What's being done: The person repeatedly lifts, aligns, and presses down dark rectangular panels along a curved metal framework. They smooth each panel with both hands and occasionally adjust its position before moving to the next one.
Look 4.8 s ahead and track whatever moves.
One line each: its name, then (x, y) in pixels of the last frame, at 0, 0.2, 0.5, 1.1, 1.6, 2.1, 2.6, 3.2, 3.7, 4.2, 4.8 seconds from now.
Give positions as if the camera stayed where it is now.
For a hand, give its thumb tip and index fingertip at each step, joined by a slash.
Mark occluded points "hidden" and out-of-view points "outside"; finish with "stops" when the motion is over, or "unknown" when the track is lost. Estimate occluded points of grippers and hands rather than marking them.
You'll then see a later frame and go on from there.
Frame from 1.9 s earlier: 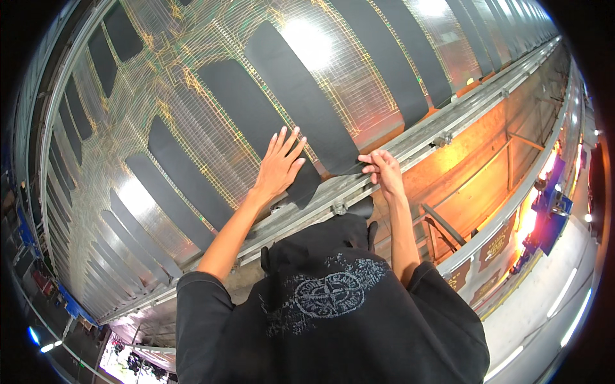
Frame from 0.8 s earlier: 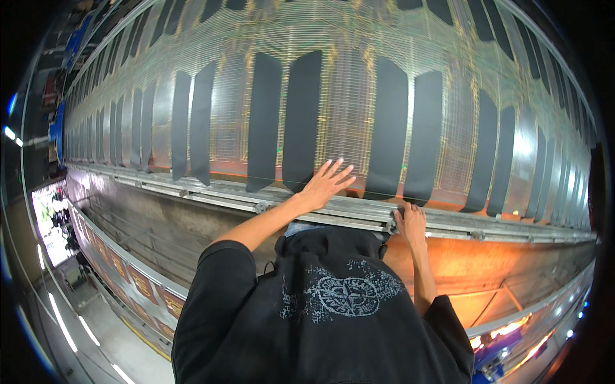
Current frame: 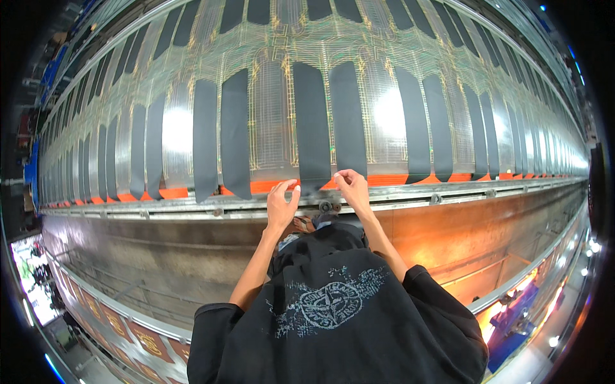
dark grey fabric panel: (312, 127) (312, 127) (311, 124) (312, 122) (311, 132) (309, 116) stops
left hand: (297, 189)/(295, 182) (290, 163)/(288, 158) (287, 108)/(288, 98) (302, 74)/(300, 71) (286, 120)/(296, 111) (300, 71)/(295, 71) (302, 75)/(297, 76) (302, 75)/(295, 76) (315, 94)/(315, 74) (315, 188)/(322, 169) (317, 186)/(324, 165)
right hand: (336, 175)/(338, 176) (327, 165)/(339, 168) (323, 170)/(336, 170) (321, 171)/(336, 171) (321, 171)/(336, 171) (321, 172)/(335, 172) (322, 172)/(336, 173) (322, 171)/(336, 171) (322, 170)/(336, 171) (337, 172)/(344, 175) (354, 187)/(355, 172)

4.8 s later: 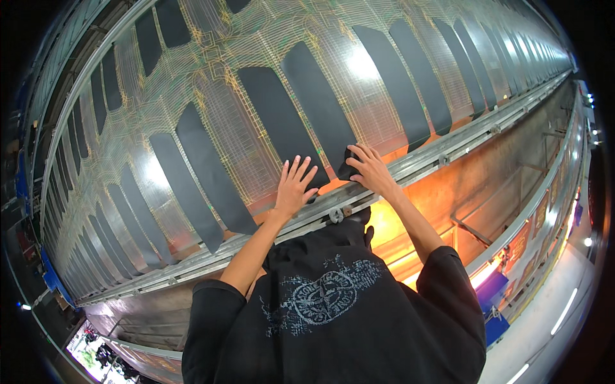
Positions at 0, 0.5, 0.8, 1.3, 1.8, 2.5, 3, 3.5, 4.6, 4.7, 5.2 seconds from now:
left hand: (317, 191)/(316, 167) (319, 197)/(312, 175) (300, 204)/(290, 188) (297, 212)/(297, 215) (324, 294)/(319, 292) (307, 319)/(302, 315) (248, 306)/(253, 306) (185, 233)/(184, 229) (208, 232)/(202, 226) (208, 238)/(207, 236) (203, 240)/(207, 239)
right hand: (354, 177)/(349, 163) (356, 176)/(352, 163) (367, 168)/(366, 155) (307, 191)/(310, 186) (272, 210)/(272, 205) (261, 242)/(262, 237) (237, 235)/(240, 231) (245, 223)/(248, 221) (268, 212)/(266, 204) (276, 209)/(277, 204) (284, 201)/(285, 202)

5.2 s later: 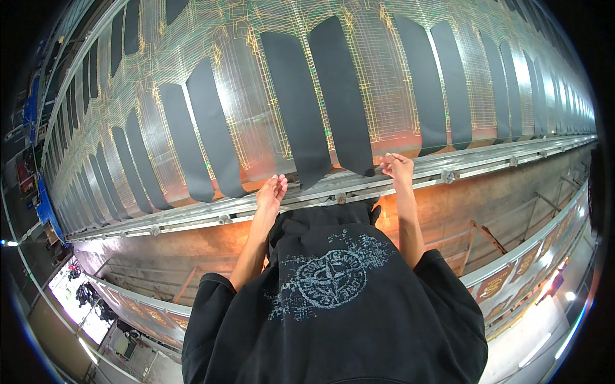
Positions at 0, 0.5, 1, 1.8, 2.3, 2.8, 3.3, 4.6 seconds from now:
left hand: (274, 176)/(278, 176) (274, 178)/(277, 182) (269, 185)/(270, 191) (308, 171)/(300, 154) (308, 166)/(316, 144) (234, 201)/(228, 194) (201, 206)/(204, 202) (187, 199)/(185, 209)
right hand: (387, 153)/(385, 155) (391, 162)/(391, 169) (392, 162)/(392, 167) (356, 170)/(358, 151) (356, 160)/(350, 146) (307, 184)/(303, 167) (237, 196)/(244, 187) (202, 187)/(209, 196)

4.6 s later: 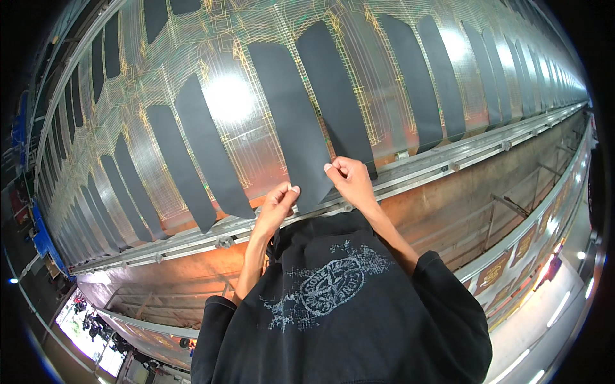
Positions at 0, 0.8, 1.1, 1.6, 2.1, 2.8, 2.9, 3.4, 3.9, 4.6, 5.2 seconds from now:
left hand: (297, 187)/(293, 201) (304, 186)/(298, 194) (304, 185)/(299, 193) (301, 133)/(284, 127) (321, 154)/(314, 120) (289, 189)/(286, 186) (288, 195)/(285, 191) (291, 191)/(291, 185) (292, 188)/(291, 186) (286, 191)/(286, 187) (288, 185)/(296, 183)
right hand: (327, 166)/(335, 177) (326, 168)/(333, 176) (327, 168)/(333, 176) (327, 169)/(335, 178) (324, 171)/(334, 180) (381, 156)/(383, 159) (376, 162)/(382, 159) (347, 178)/(343, 170) (329, 176)/(325, 166) (323, 161)/(323, 150) (324, 161)/(326, 146)

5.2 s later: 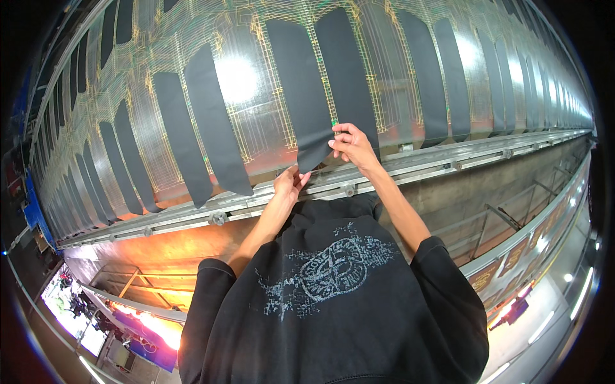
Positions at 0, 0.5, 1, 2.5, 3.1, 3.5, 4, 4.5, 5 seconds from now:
left hand: (289, 166)/(298, 165) (295, 164)/(299, 169) (299, 174)/(303, 176) (230, 193)/(233, 190) (192, 209)/(198, 206) (188, 185)/(194, 181) (188, 201)/(191, 206) (190, 200)/(187, 194) (212, 186)/(207, 180)
right hand: (330, 143)/(333, 129) (333, 146)/(337, 132) (341, 160)/(338, 155) (282, 188)/(281, 172) (265, 169)/(268, 168) (291, 151)/(291, 155) (281, 188)/(290, 191) (266, 178)/(269, 166) (247, 178)/(243, 168)

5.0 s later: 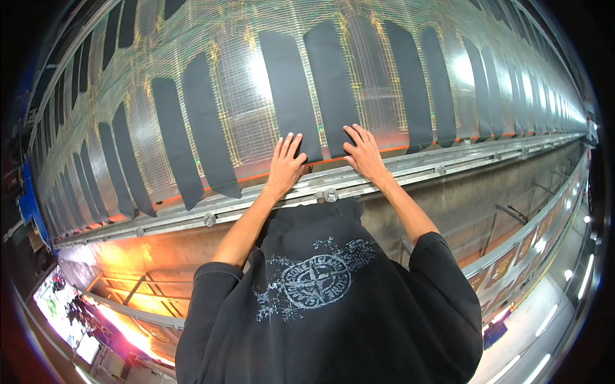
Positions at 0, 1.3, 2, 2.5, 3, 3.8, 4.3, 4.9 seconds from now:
dark grey fabric panel: (177, 142) (177, 142) (182, 125) (176, 131) (145, 149) (160, 139) (158, 131) (168, 134)
left hand: (303, 166)/(301, 158) (204, 182)/(208, 185) (184, 163)/(186, 171) (183, 111)/(175, 94) (163, 106)/(168, 98) (157, 111)/(155, 112) (141, 74)/(146, 72) (159, 78)/(158, 82)
right hand: (346, 159)/(346, 148) (220, 180)/(230, 174) (212, 154)/(215, 161) (205, 172)/(211, 176) (159, 187)/(166, 191) (178, 192)/(179, 187) (186, 194)/(191, 190) (192, 196)/(203, 201)

